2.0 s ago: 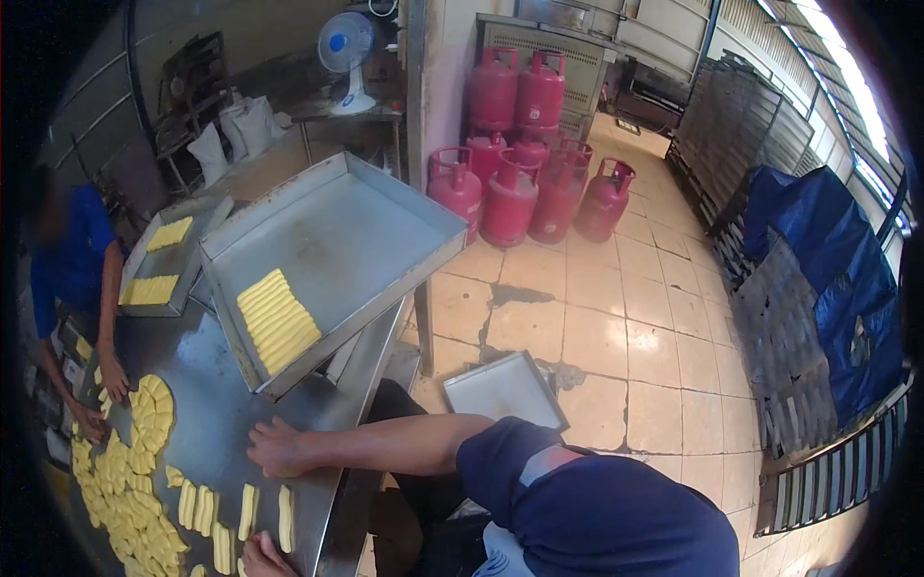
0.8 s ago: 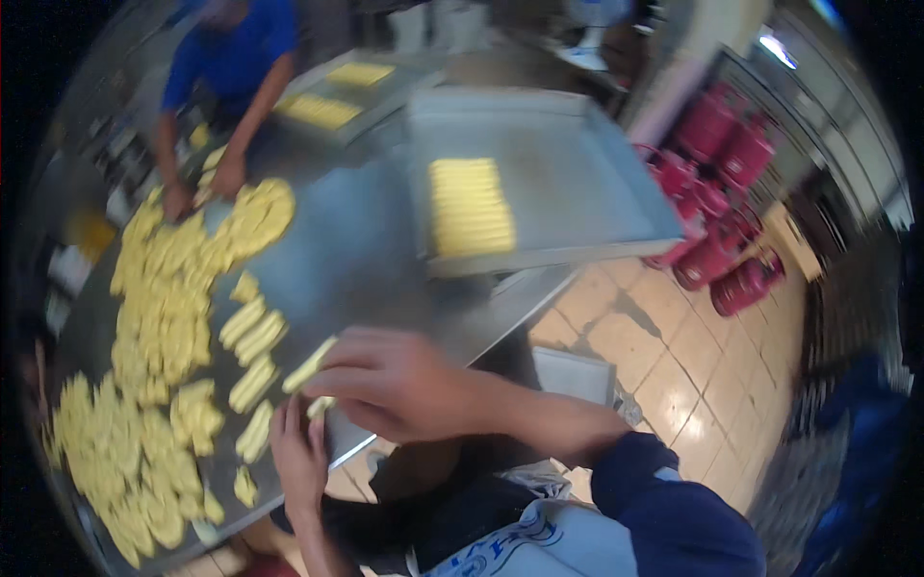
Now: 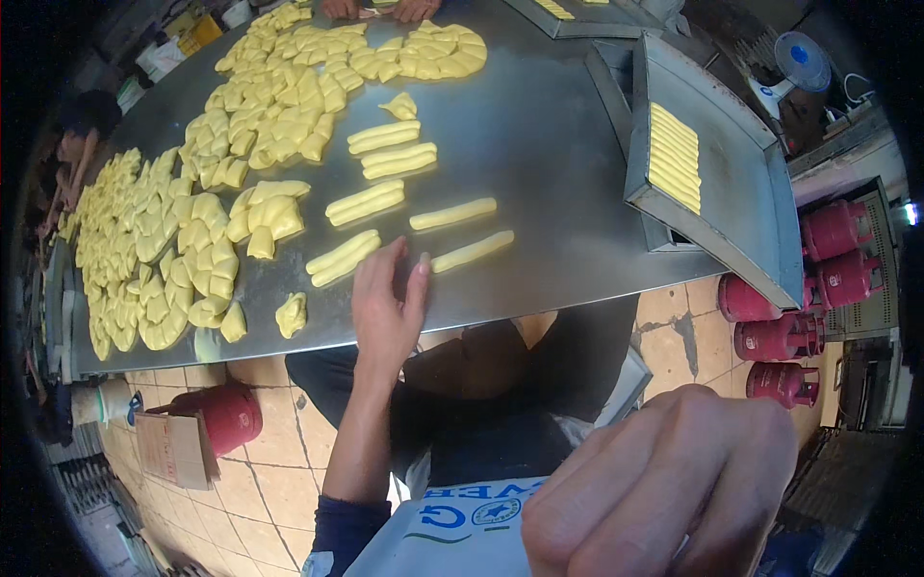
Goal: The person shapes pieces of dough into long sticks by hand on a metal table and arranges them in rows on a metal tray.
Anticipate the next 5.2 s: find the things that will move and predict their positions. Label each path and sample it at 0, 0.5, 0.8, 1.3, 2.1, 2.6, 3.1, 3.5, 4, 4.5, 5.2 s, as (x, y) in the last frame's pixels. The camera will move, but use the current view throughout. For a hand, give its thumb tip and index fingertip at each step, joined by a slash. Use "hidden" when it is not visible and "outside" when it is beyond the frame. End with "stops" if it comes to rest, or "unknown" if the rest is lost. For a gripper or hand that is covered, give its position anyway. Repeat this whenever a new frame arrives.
yellow dough stick: (452, 215) (452, 215) (452, 215) (461, 224) (471, 248) (460, 251) (349, 295) stops
yellow dough stick: (472, 251) (472, 251) (472, 251) (472, 251) (474, 259) (469, 264) (355, 307) stops
yellow dough piece: (292, 313) (292, 313) (292, 313) (292, 313) (292, 313) (292, 313) (297, 310) (292, 310) (471, 256) (511, 256) (509, 289)
left hand: (423, 265)/(402, 243) (420, 263)/(402, 240) (413, 244)/(395, 222) (426, 245)/(416, 233) (472, 281)/(457, 242) (459, 279)/(448, 251) (286, 304)/(272, 301) (302, 308)/(280, 290) (458, 254)/(463, 238) (506, 259)/(504, 237) (499, 278)/(464, 242)
right hand: outside outside (525, 230)/(502, 201) (504, 214)/(500, 202) (500, 251)/(491, 230) (511, 249)/(495, 221) (410, 265)/(405, 240) (435, 275)/(430, 238) (481, 259)/(471, 238) (532, 262)/(527, 237) (523, 256)/(535, 219)

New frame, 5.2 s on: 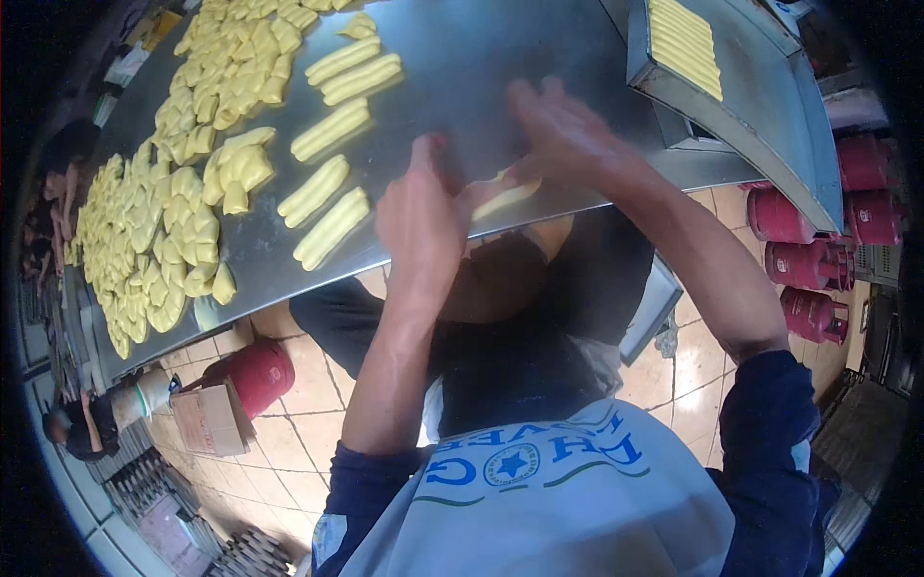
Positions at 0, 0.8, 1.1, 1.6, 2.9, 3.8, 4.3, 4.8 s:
yellow dough piece: (502, 198) (495, 193) (499, 190) (503, 179) (487, 179) (450, 123) (442, 123) (442, 123)
left hand: (489, 186)/(444, 152) (483, 194)/(421, 171) (475, 205)/(411, 177) (501, 183)/(429, 168) (473, 175)/(420, 173) (425, 161)/(422, 143) (268, 223)/(285, 222) (283, 253)/(287, 255)
right hand: (517, 159)/(526, 117) (511, 178)/(531, 107) (533, 179)/(553, 96) (534, 185)/(544, 108) (497, 166)/(523, 101) (507, 116)/(496, 102) (377, 115)/(359, 108) (275, 172)/(266, 161)

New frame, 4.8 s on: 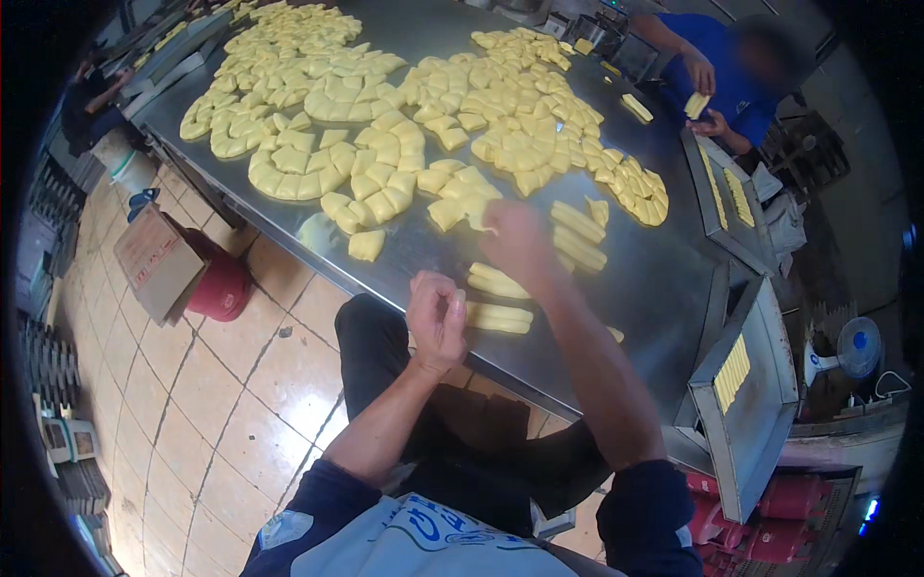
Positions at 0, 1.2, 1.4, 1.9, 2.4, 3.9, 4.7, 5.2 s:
yellow dough piece: (481, 215) (620, 388) (624, 387) (593, 393) (583, 388) (587, 380) (583, 377) (582, 372)
left hand: (462, 296)/(455, 296) (615, 378)/(612, 362) (620, 390)/(620, 367) (593, 384)/(585, 367) (574, 382)/(558, 348) (569, 382)/(552, 348) (576, 365)/(555, 331) (577, 363)/(558, 328)
right hand: (488, 234)/(492, 222) (623, 394)/(630, 373) (628, 398)/(631, 381) (600, 386)/(607, 370) (593, 391)/(605, 385) (598, 395)/(630, 359) (592, 370)/(634, 337) (590, 369)/(628, 335)

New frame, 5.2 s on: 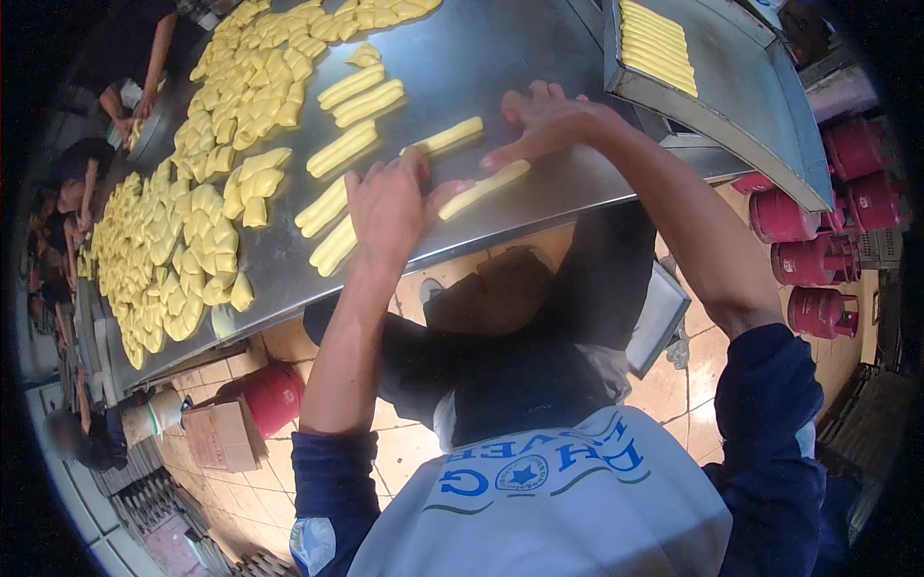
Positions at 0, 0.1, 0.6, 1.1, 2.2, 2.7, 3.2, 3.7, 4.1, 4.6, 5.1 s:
yellow dough piece: (443, 137) (443, 137) (445, 137) (472, 167) (469, 170) (427, 213) (411, 185) (690, 5) (660, 9) (637, 34) (638, 44)
yellow dough piece: (485, 189) (486, 188) (484, 185) (484, 185) (474, 189) (430, 233) (413, 209) (670, 20) (651, 20) (632, 45) (633, 55)
square metal tray with dough sticks: (718, 78) (718, 78) (718, 78) (718, 78) (718, 78) (713, 52) (697, 103) (705, 90) stops
left hand: (468, 188)/(420, 180) (466, 189)/(421, 180) (424, 159)/(401, 143) (447, 192)/(441, 178) (429, 200)/(428, 180) (414, 227)/(412, 205) (399, 198)/(397, 174) outside outside (594, 20)/(591, 21) (595, 38)/(610, 32)
right hand: (495, 178)/(515, 108) (498, 170)/(520, 110) (486, 134)/(491, 117) (526, 145)/(518, 134) (580, 155)/(578, 130) (671, 149)/(681, 130) (637, 252)/(645, 244) (722, 49)/(695, 24) (680, 25)/(673, 12) (657, 43)/(650, 38) (652, 50)/(648, 47)

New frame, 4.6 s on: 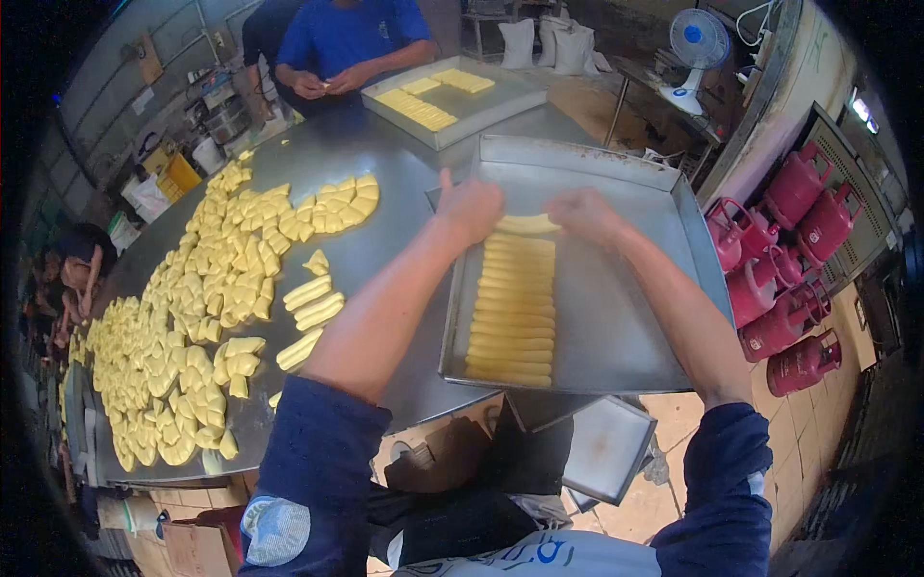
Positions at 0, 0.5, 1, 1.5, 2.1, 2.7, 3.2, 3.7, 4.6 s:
pair of yellow dough sticks: (319, 310) (319, 310) (319, 310) (319, 310) (328, 307) (296, 283) (489, 187) (525, 209) (519, 212)
left hand: (493, 214)/(493, 213) (495, 231)/(511, 218) (357, 276)/(342, 240) (234, 436)/(220, 427) (237, 443)/(230, 435) (275, 292)/(285, 287) (460, 190)/(460, 173) (497, 201)/(498, 197) (454, 186)/(462, 146)
right hand: (551, 218)/(546, 213) (548, 225)/(546, 222) (524, 220)/(504, 211) (356, 245)/(351, 244) (345, 300)/(356, 288) (303, 259)/(308, 253) (518, 168)/(515, 162) (551, 202)/(548, 196) (565, 200)/(561, 206)

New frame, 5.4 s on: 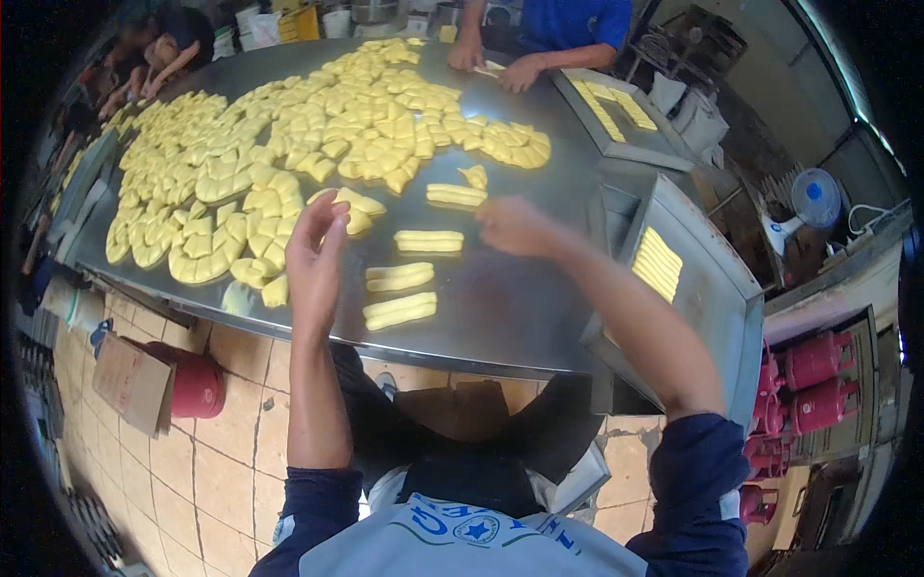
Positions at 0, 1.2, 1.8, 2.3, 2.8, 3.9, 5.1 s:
pair of yellow dough sticks: (429, 241) (670, 199) (661, 239) (656, 244) (665, 233) stops
pair of yellow dough sticks: (456, 195) (456, 195) (456, 195) (456, 195) (456, 195) (457, 196) (679, 184)
left hand: (342, 219)/(332, 194) (653, 175)/(652, 171) (649, 214)/(646, 213) (650, 234)/(647, 236) (638, 159)/(659, 121) (288, 275)/(282, 233) (643, 167)/(642, 159)
right hand: (491, 230)/(491, 222) (692, 206)/(687, 197) (679, 250)/(677, 242) (666, 245)/(662, 243) (667, 242)/(663, 243) (478, 203)/(488, 194) (691, 187)/(686, 177)

